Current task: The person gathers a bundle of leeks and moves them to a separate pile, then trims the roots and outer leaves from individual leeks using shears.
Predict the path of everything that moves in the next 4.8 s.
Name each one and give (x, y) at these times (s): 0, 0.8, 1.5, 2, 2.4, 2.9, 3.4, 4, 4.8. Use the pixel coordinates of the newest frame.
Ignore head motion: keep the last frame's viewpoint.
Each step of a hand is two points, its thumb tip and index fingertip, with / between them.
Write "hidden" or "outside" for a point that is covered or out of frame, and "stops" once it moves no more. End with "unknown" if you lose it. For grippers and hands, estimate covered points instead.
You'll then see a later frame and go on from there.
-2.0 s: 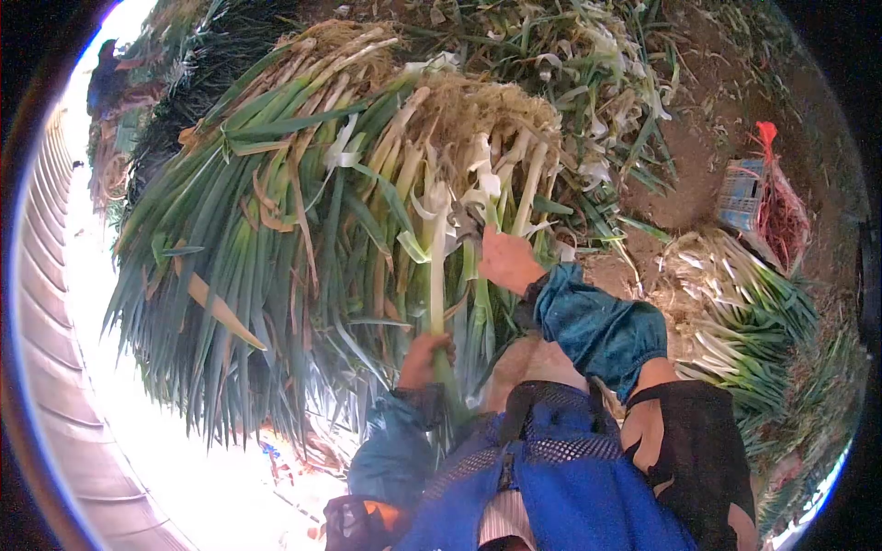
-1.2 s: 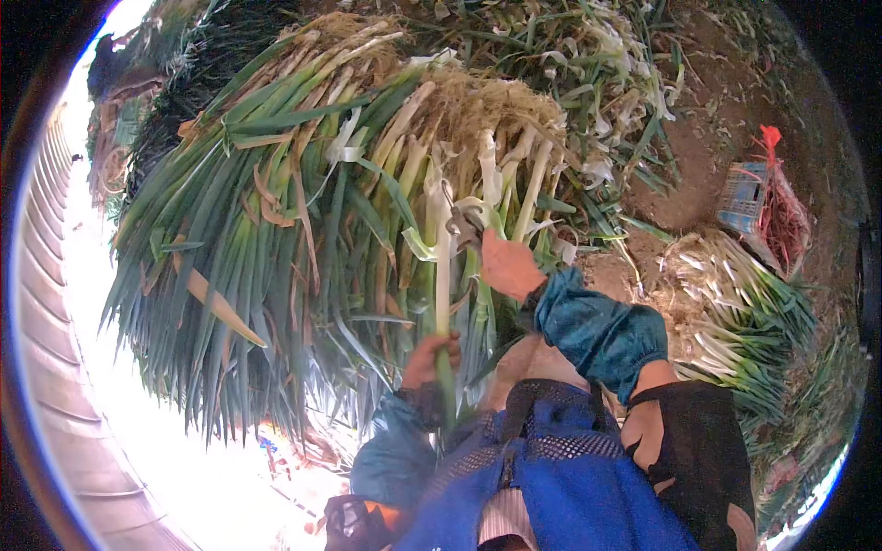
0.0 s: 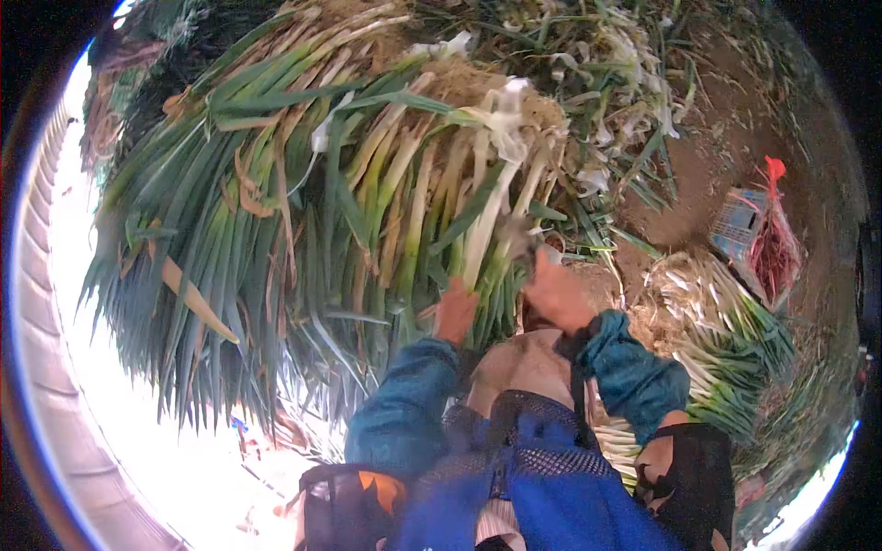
metal trimming tool with thin tip: (521, 241) (463, 348) (461, 335) (469, 332) (466, 352) (451, 302) (445, 284) (450, 256) (461, 301)
leek with pale stalk: hidden (394, 286) (434, 289) (424, 280) (422, 280) (407, 309) (408, 321) (412, 320) (429, 257)
left hand: (475, 294)/(463, 285) (400, 303)/(399, 292) (390, 160)/(382, 167) (437, 298)/(422, 294) (430, 307)/(411, 289) (418, 333)/(415, 321) (419, 352)/(416, 346) (418, 352)/(415, 344) (391, 293)/(385, 288)
right hand: (528, 281)/(545, 256) (487, 386)/(492, 343) (485, 373)/(493, 334) (486, 366)/(496, 333) (487, 386)/(498, 353) (472, 340)/(479, 314) (470, 322)/(477, 296) (463, 300)/(478, 265) (479, 350)/(489, 302)

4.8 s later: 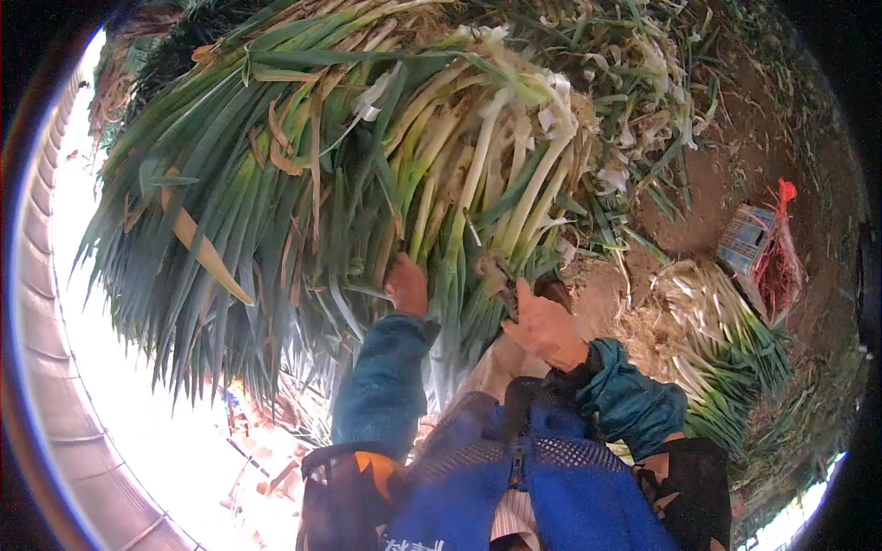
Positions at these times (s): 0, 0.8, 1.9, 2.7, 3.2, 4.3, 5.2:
metal trimming tool with thin tip: (496, 278) (488, 311) (490, 368) (485, 370) (479, 358) (503, 225) (474, 229)
slender leek: (416, 241) (444, 297) (433, 301) (445, 290) (440, 295) (452, 262) (447, 287)
left hand: (415, 268)/(408, 262) (449, 323)/(435, 309) (429, 305)/(438, 300) (437, 296)/(448, 297) (442, 297)/(448, 296) (453, 276)/(453, 268) (451, 311)/(442, 293)
right hand: (510, 328)/(523, 282) (506, 355)/(519, 314) (519, 409)/(518, 370) (509, 404)/(505, 360) (491, 393)/(501, 356) (518, 263)/(529, 241) (487, 274)/(501, 232)

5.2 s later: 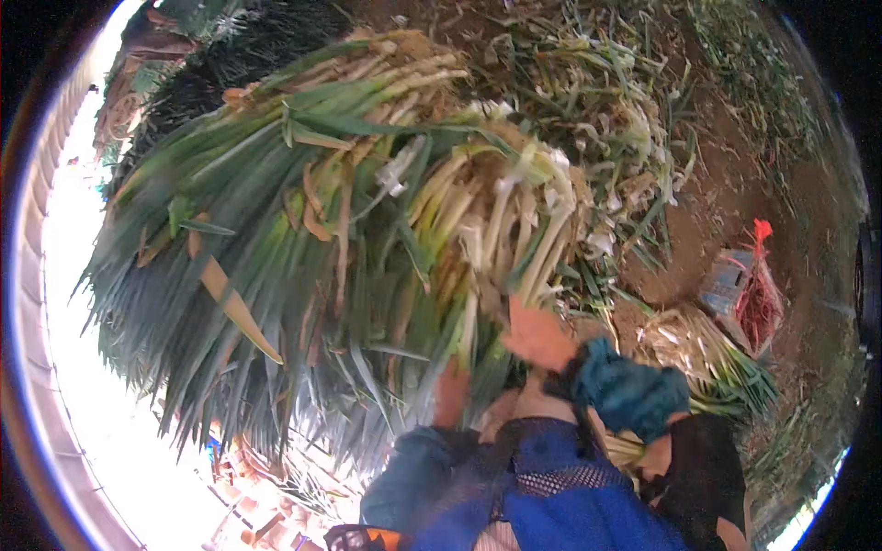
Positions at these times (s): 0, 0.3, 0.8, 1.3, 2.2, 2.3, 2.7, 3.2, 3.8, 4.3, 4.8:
metal trimming tool with thin tip: (493, 300) (523, 283) (533, 324) (511, 335) (515, 281) (520, 283) (533, 288) (527, 271) (525, 352) (524, 336) (522, 327)
slender leek: (464, 351) (482, 340) (472, 310) hidden hidden hidden hidden hidden hidden hidden hidden
bunch of unpeeled leeks: (255, 124) (255, 124) (255, 124) (407, 271) (440, 231) (440, 231) (440, 231) hidden hidden hidden hidden
long leek with loose outer skin: hidden hidden hidden (471, 217) (524, 226) (524, 226) (524, 226) (493, 263) (480, 310) (507, 288) (507, 288)
thin leek: hidden hidden hidden hidden (438, 240) (444, 231) (443, 242) (443, 255) (442, 271) (453, 257) (448, 252)
left hand: (468, 373)/(458, 357) (483, 360)/(474, 341) (259, 194)/(236, 162) (414, 379)/(405, 361) (450, 257)/(444, 251) (454, 253)/(448, 248) (451, 256)/(446, 253) (474, 226)/(470, 222) (475, 328)/(465, 317) (485, 272)/(483, 264) (468, 260)/(467, 258)
right hand: (505, 340)/(516, 303) (528, 325)/(542, 299) (542, 360)/(557, 336) (527, 383)/(540, 339) (525, 321)/(538, 300) (533, 321)/(545, 297) (545, 330)/(555, 294) (537, 308)/(549, 280) (538, 388)/(550, 363) (537, 371)/(549, 344) (535, 354)/(541, 330)

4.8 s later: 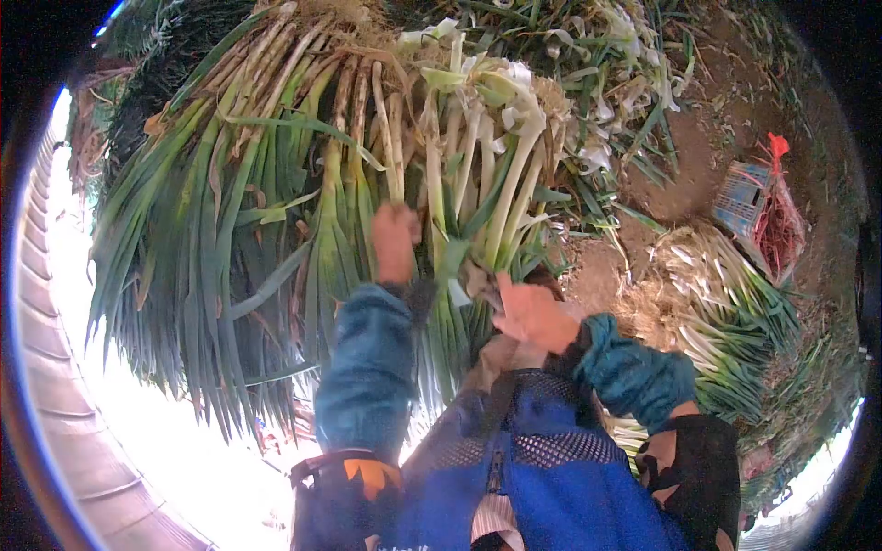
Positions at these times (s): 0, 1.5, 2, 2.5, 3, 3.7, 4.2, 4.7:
metal trimming tool with thin tip: (481, 282) (450, 269) (442, 198) (476, 282) (493, 206) (462, 308) (464, 310) (466, 329)
long leek with loose outer skin: (440, 241) (402, 313) (406, 327) (387, 244) (447, 302) (436, 290) stops
thin leek: (398, 204) hidden hidden hidden hidden (418, 242) (429, 267) (427, 260)
left hand: (411, 214)/(411, 211) (423, 315)/(410, 297) (428, 322)/(415, 307) (418, 241)/(412, 222) (461, 306)/(455, 290) (426, 259)/(411, 249) (432, 290)/(427, 272) (431, 293)/(417, 271)
right hand: (498, 312)/(505, 283) (474, 315)/(486, 281) (463, 229)/(473, 212) (493, 340)/(509, 283) (511, 249)/(526, 222) (490, 359)/(496, 308) (490, 357)/(497, 312) (498, 369)/(500, 323)

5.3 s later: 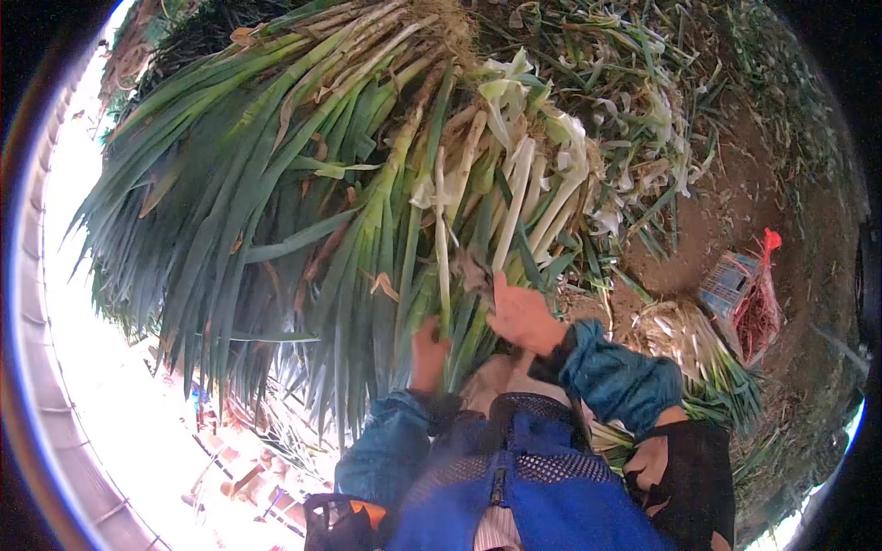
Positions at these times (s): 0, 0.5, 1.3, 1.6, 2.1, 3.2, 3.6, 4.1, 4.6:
metal trimming tool with thin tip: (474, 275) (463, 221) (471, 246) (526, 235) (483, 317) (478, 227) (492, 253) (484, 245) (456, 264)
thin leek: (446, 314) (448, 321) (463, 329) (487, 286) hidden hidden hidden hidden hidden
leek with yellowish stalk: (452, 214) (452, 214) (452, 214) (452, 214) (439, 249) (449, 313) (467, 318) (480, 278) hidden
large leek with dirty stalk: (382, 190) (382, 190) (382, 190) (382, 190) (382, 190) (382, 190) (382, 190) (387, 186) (424, 232)
left hand: (446, 343)/(439, 318) (444, 359)/(439, 337) (457, 366)/(451, 344) (473, 307)/(472, 284) (438, 289)/(430, 275) (452, 345)/(438, 329) (460, 354)/(456, 339) (389, 207)/(376, 192) (431, 254)/(398, 221)
right hand: (491, 316)/(501, 276) (482, 263)/(490, 228) (488, 286)/(500, 244) (526, 276)/(544, 253) (501, 357)/(514, 319) (495, 261)/(504, 237) (513, 285)/(528, 264) (493, 298)/(509, 260) (474, 315)/(488, 268)

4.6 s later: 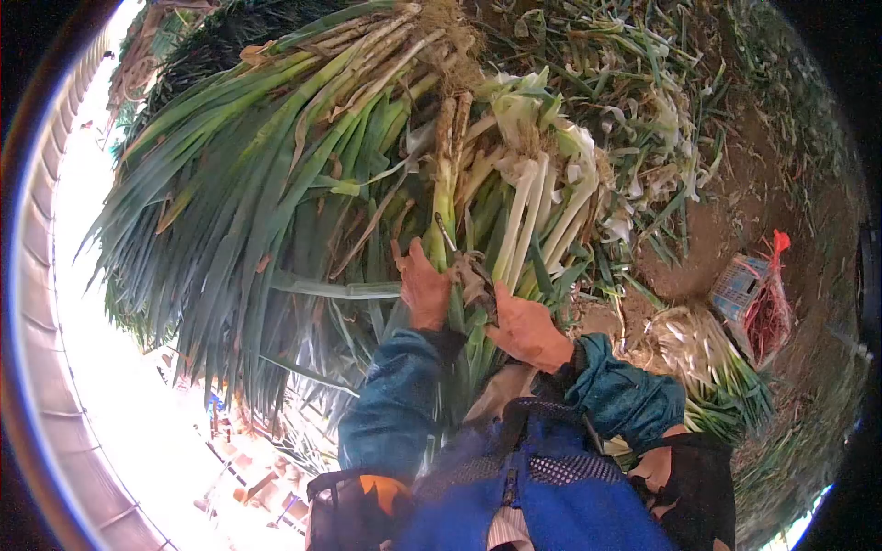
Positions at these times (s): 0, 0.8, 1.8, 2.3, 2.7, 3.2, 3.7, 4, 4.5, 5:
metal trimming tool with thin tip: (471, 280) (484, 235) (498, 203) (515, 202) (524, 340) (513, 327) (523, 327) (526, 268) (521, 201) (515, 253)
large leek with dirty stalk: (440, 248) (446, 249) (450, 272) (453, 254) (466, 271) (470, 284) (466, 287) (476, 284) (478, 281) (462, 282)
left hand: (446, 269)/(414, 238) (454, 279)/(433, 262) (457, 304)/(448, 279) (464, 283)/(449, 258) (457, 293)/(459, 289) (467, 278)/(476, 276) (482, 286)/(486, 281) (476, 261)/(468, 243) (472, 264)/(484, 260) (466, 277)/(464, 262)
right hand: (489, 329)/(502, 284) (497, 280)/(510, 255) (514, 242)/(524, 223) (516, 249)/(530, 220) (533, 395)/(550, 345) (528, 371)/(543, 327) (541, 373)/(554, 330) (542, 313)/(556, 278) (540, 244)/(551, 214) (537, 295)/(545, 261)

